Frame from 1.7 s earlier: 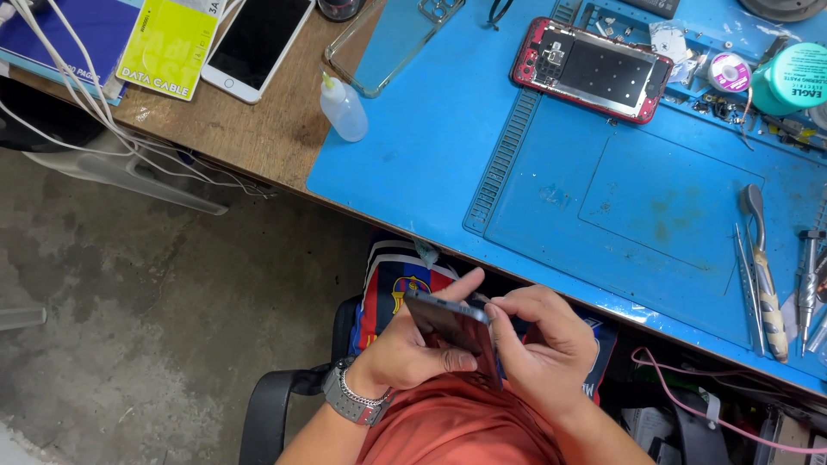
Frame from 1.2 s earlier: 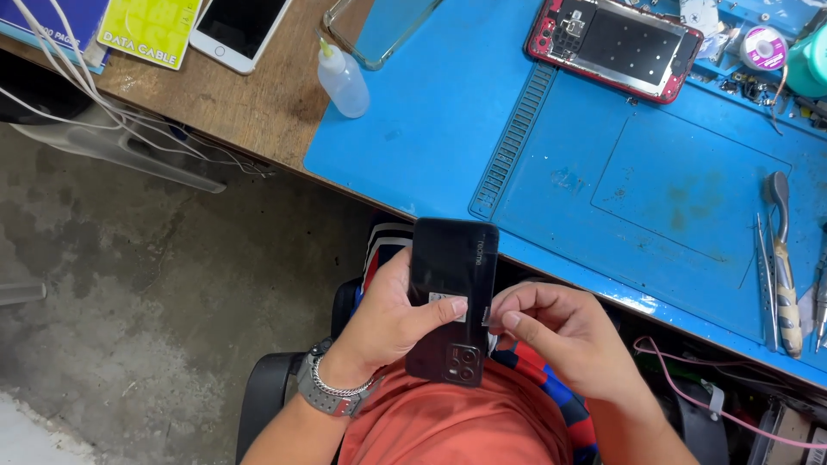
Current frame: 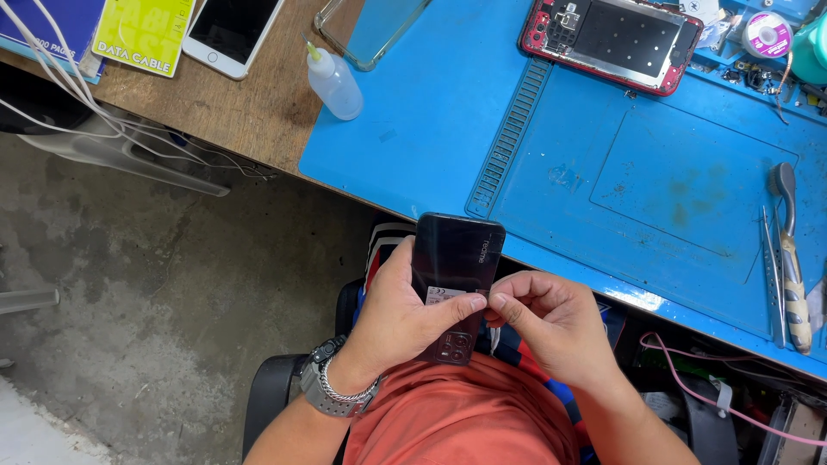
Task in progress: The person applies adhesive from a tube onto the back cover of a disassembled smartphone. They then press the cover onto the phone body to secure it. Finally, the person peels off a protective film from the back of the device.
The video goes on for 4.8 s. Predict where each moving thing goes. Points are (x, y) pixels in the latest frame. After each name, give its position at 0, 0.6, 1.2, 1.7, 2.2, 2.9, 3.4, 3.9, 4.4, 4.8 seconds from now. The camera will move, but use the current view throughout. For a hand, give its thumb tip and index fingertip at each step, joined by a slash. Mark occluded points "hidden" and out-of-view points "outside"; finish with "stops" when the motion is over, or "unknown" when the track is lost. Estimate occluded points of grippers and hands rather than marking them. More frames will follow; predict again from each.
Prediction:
black Realme smartphone: (454, 288) (453, 289) (442, 281) (440, 309) (423, 328) (422, 305) (462, 297) (602, 220) (588, 226) (583, 224)
small clear tape strip: (482, 298) (483, 299) hidden hidden hidden hidden hidden (640, 229) (625, 233) (625, 232)
left hand: (480, 298)/(454, 247) (479, 296)/(456, 250) (473, 288)/(463, 260) (480, 318)/(465, 308) (473, 343)/(437, 315) (444, 342)/(432, 302) (456, 293)/(470, 263) (354, 196)/(354, 180) (358, 199)/(360, 194) (369, 200)/(371, 197)
right hand: (494, 297)/(490, 302) (493, 298)/(490, 306) (499, 300)/(500, 265) (493, 315)/(495, 301) (489, 338)/(483, 320) (458, 348)/(464, 345) (480, 336)/(468, 315) (602, 278)/(599, 242) (592, 283)/(591, 250) (598, 278)/(598, 241)

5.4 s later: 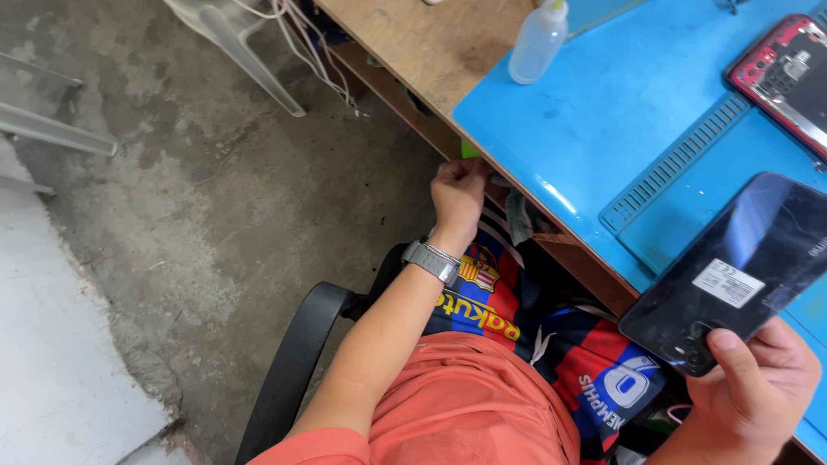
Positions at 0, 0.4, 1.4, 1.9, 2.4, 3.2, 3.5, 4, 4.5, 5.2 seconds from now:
black Realme smartphone: (731, 273) (739, 273) (745, 274) (606, 301) (559, 319) (556, 267) (573, 249) (613, 286) (624, 328) (628, 311)
small clear tape strip: (777, 294) (778, 293) (784, 292) hidden hidden (591, 276) (611, 252) (624, 255) hidden hidden
small clear tape strip: hidden hidden hidden hidden hidden hidden hidden hidden (785, 377) (624, 357)
left hand: (483, 161)/(486, 169) (487, 162)/(483, 172) (497, 171)/(501, 170) (582, 342)/(598, 269) (579, 357)/(619, 305) (557, 297)/(569, 257) (573, 265)/(579, 217) (571, 281)/(591, 243) (595, 342)/(626, 303) (612, 315)/(648, 292)
right hand: (720, 330)/(726, 298) (721, 329)/(723, 298) (729, 327)/(730, 294) (628, 360)/(620, 323) (615, 315)/(621, 301) (702, 349)/(708, 345) (674, 351)/(692, 335) (686, 327)/(784, 318) (809, 379)/outside (641, 364)/(673, 265)

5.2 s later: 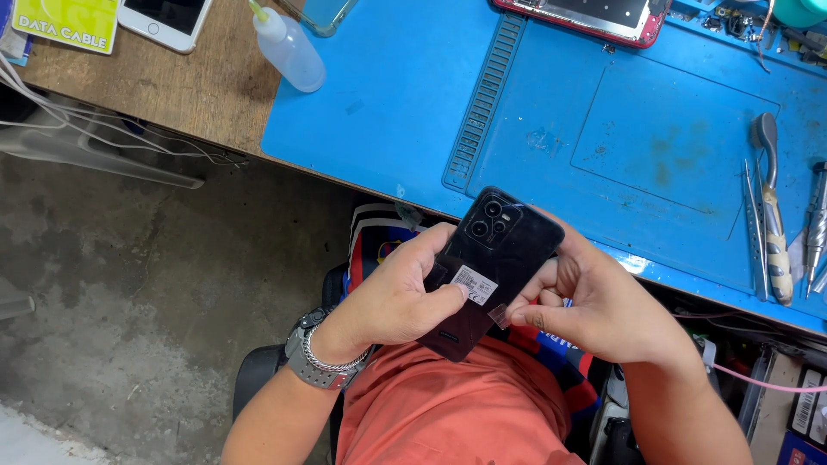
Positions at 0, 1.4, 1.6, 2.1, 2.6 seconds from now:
black Realme smartphone: (483, 273) (456, 232) (453, 237) (459, 236) (462, 233)
small clear tape strip: (500, 315) (502, 294) (486, 277) (485, 264) (485, 263)
left hand: (463, 288)/(491, 248) (471, 248)/(452, 215) (466, 250)/(451, 220) (473, 254)/(454, 217) (472, 247)/(454, 211)
right hand: (515, 315)/(511, 208) (512, 297)/(513, 298) (504, 281)/(497, 284) (500, 269)/(497, 277) (500, 271)/(497, 277)

